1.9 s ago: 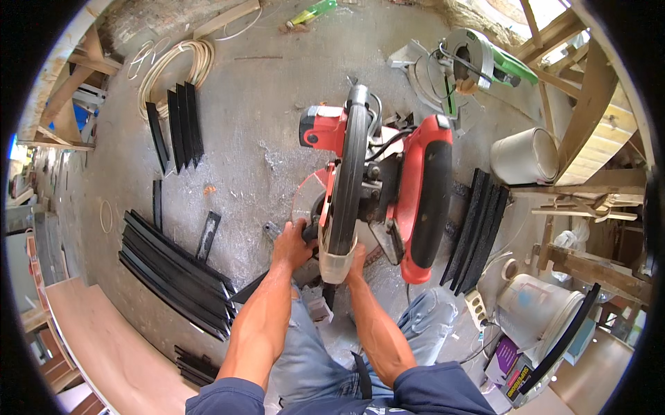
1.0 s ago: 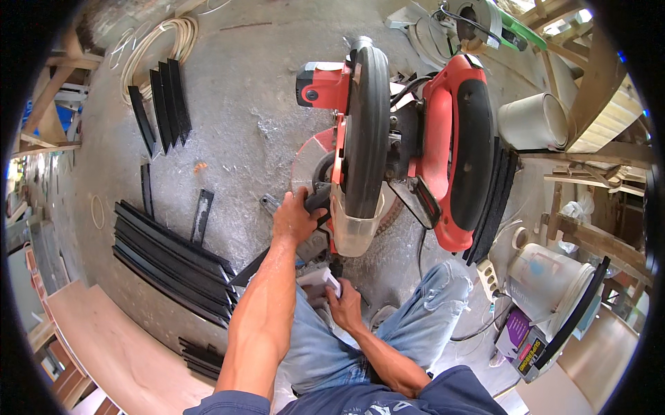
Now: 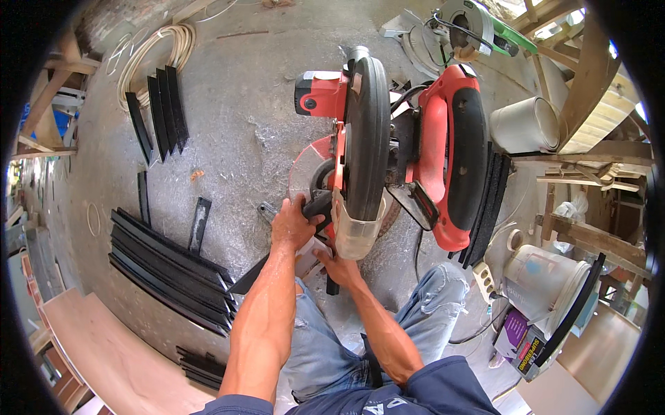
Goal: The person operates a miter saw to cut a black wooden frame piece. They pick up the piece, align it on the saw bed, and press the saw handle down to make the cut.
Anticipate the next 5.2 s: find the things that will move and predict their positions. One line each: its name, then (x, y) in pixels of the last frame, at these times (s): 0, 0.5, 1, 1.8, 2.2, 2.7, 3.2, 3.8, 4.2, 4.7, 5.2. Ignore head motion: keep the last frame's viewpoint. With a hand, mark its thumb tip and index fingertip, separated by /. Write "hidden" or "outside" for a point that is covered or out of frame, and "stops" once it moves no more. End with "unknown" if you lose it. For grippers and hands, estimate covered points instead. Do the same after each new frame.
red and black miter saw: (380, 150) (380, 150) (380, 150) (380, 150) (380, 150) (370, 177) (368, 191) (363, 196) (366, 196) (355, 186) (366, 145)
white profile piece with green label: (301, 259) (287, 263) (261, 274) stops
right hand: (314, 252)/(319, 241) (309, 242)/(321, 233) (310, 248)/(321, 240) (318, 247)/(329, 241) (553, 155)/(529, 135) (444, 220)/(478, 198) (417, 270)/(450, 252) (401, 284)/(417, 269) (406, 288)/(419, 268) (424, 280)/(433, 251) (485, 132)/(454, 120)

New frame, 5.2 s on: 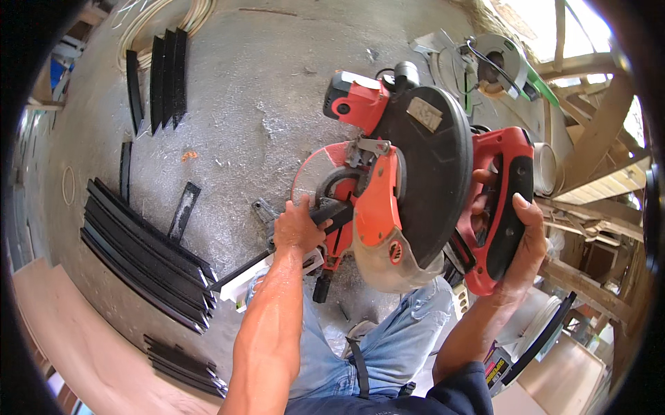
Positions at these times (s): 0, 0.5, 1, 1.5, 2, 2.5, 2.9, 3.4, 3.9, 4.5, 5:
red and black miter saw: (421, 182) (425, 180) (425, 180) (425, 180) (425, 180) (425, 180) (425, 180) (424, 178) (416, 185) (412, 193) (404, 196)
right hand: (523, 193)/(492, 169) (425, 221)/(435, 201) (400, 220)/(411, 197) (405, 195)/(409, 173) (414, 187)/(413, 164) (428, 175)/(418, 150) (496, 190)/(476, 161) (500, 108)/(498, 119) (520, 129)/(512, 139) (520, 131)/(513, 146) (516, 145)/(512, 165)

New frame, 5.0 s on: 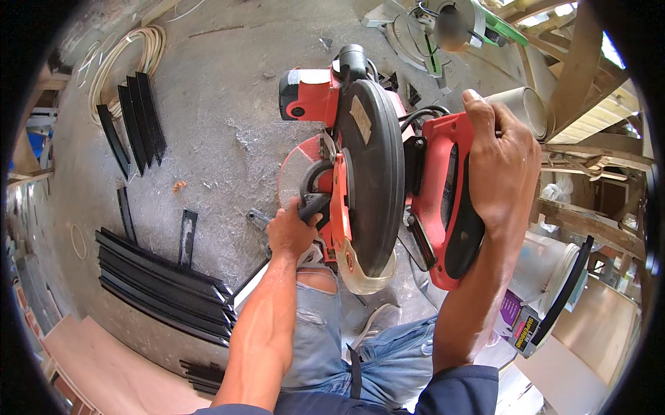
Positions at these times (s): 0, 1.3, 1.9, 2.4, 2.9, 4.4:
red and black miter saw: (374, 176) (359, 200) (358, 207) (356, 201) (355, 193) (361, 197)
right hand: (473, 96)/(480, 118) (460, 233)/(444, 213) (451, 235)/(435, 212) (453, 246)/(427, 218) (457, 249)/(430, 218) (458, 251)/(435, 218)

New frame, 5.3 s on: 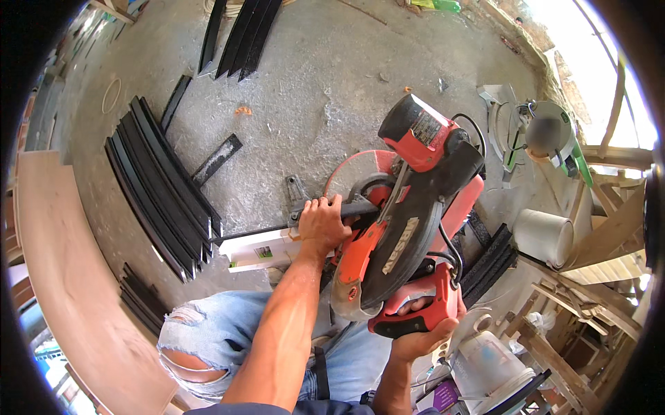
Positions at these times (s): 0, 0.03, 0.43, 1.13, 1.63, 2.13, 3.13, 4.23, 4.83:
left hand: (345, 221)/(336, 203) (344, 221)/(336, 203) (340, 221)/(336, 202) (337, 225)/(326, 206) (330, 226)/(320, 209) (329, 226)/(318, 212) (335, 227)/(325, 212) stops
right hand: (461, 324)/(455, 284) (460, 324)/(454, 284) (453, 322)/(450, 283) (451, 336)/(450, 297) (442, 338)/(440, 299) (434, 340)/(439, 301) (457, 346)/(447, 303) (442, 351)/(426, 310) (442, 348)/(441, 303)

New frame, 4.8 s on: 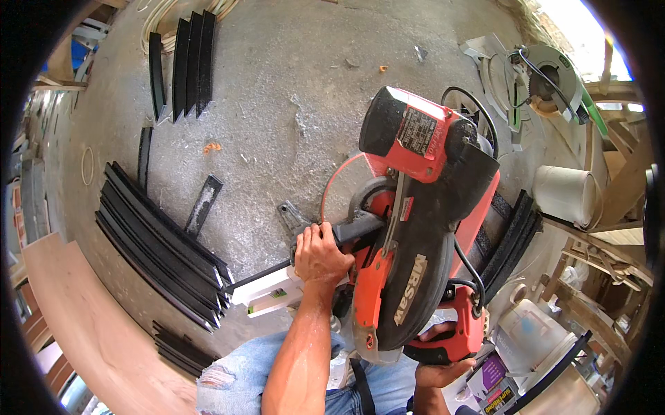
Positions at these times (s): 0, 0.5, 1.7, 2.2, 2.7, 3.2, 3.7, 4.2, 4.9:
red and black miter saw: (418, 239) (429, 238) (437, 232) (431, 233) (433, 230) (422, 234) (435, 239) (425, 245) (415, 238)
left hand: (340, 249)/(326, 230) (345, 244)/(329, 228) (347, 242)/(328, 228) (350, 240)/(328, 228) (350, 241)/(329, 226) (348, 238)/(326, 230) (347, 236)/(323, 231) (343, 233)/(319, 228) (351, 235)/(325, 224)
right hand: (475, 365)/(471, 310) (490, 357)/(476, 309) (531, 338)/(492, 311) (523, 337)/(480, 315) (524, 338)/(478, 319) (512, 339)/(472, 306) (500, 333)/(452, 315) (490, 328)/(444, 316) (497, 324)/(458, 307)

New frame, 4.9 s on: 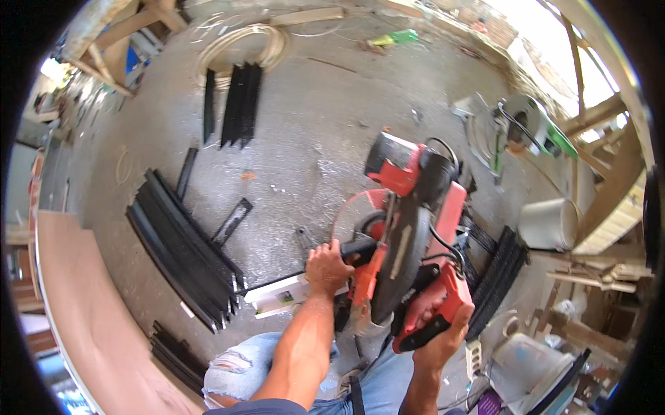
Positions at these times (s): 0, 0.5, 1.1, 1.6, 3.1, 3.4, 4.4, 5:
left hand: (356, 259)/(335, 248) (351, 264)/(340, 248) stops
right hand: (475, 309)/(441, 303) (470, 305)/(437, 296) (460, 296)/(427, 288) (468, 323)/(434, 314) (473, 330)/(435, 318) (469, 332)/(433, 319) (453, 332)/(416, 322) (453, 332)/(419, 320)

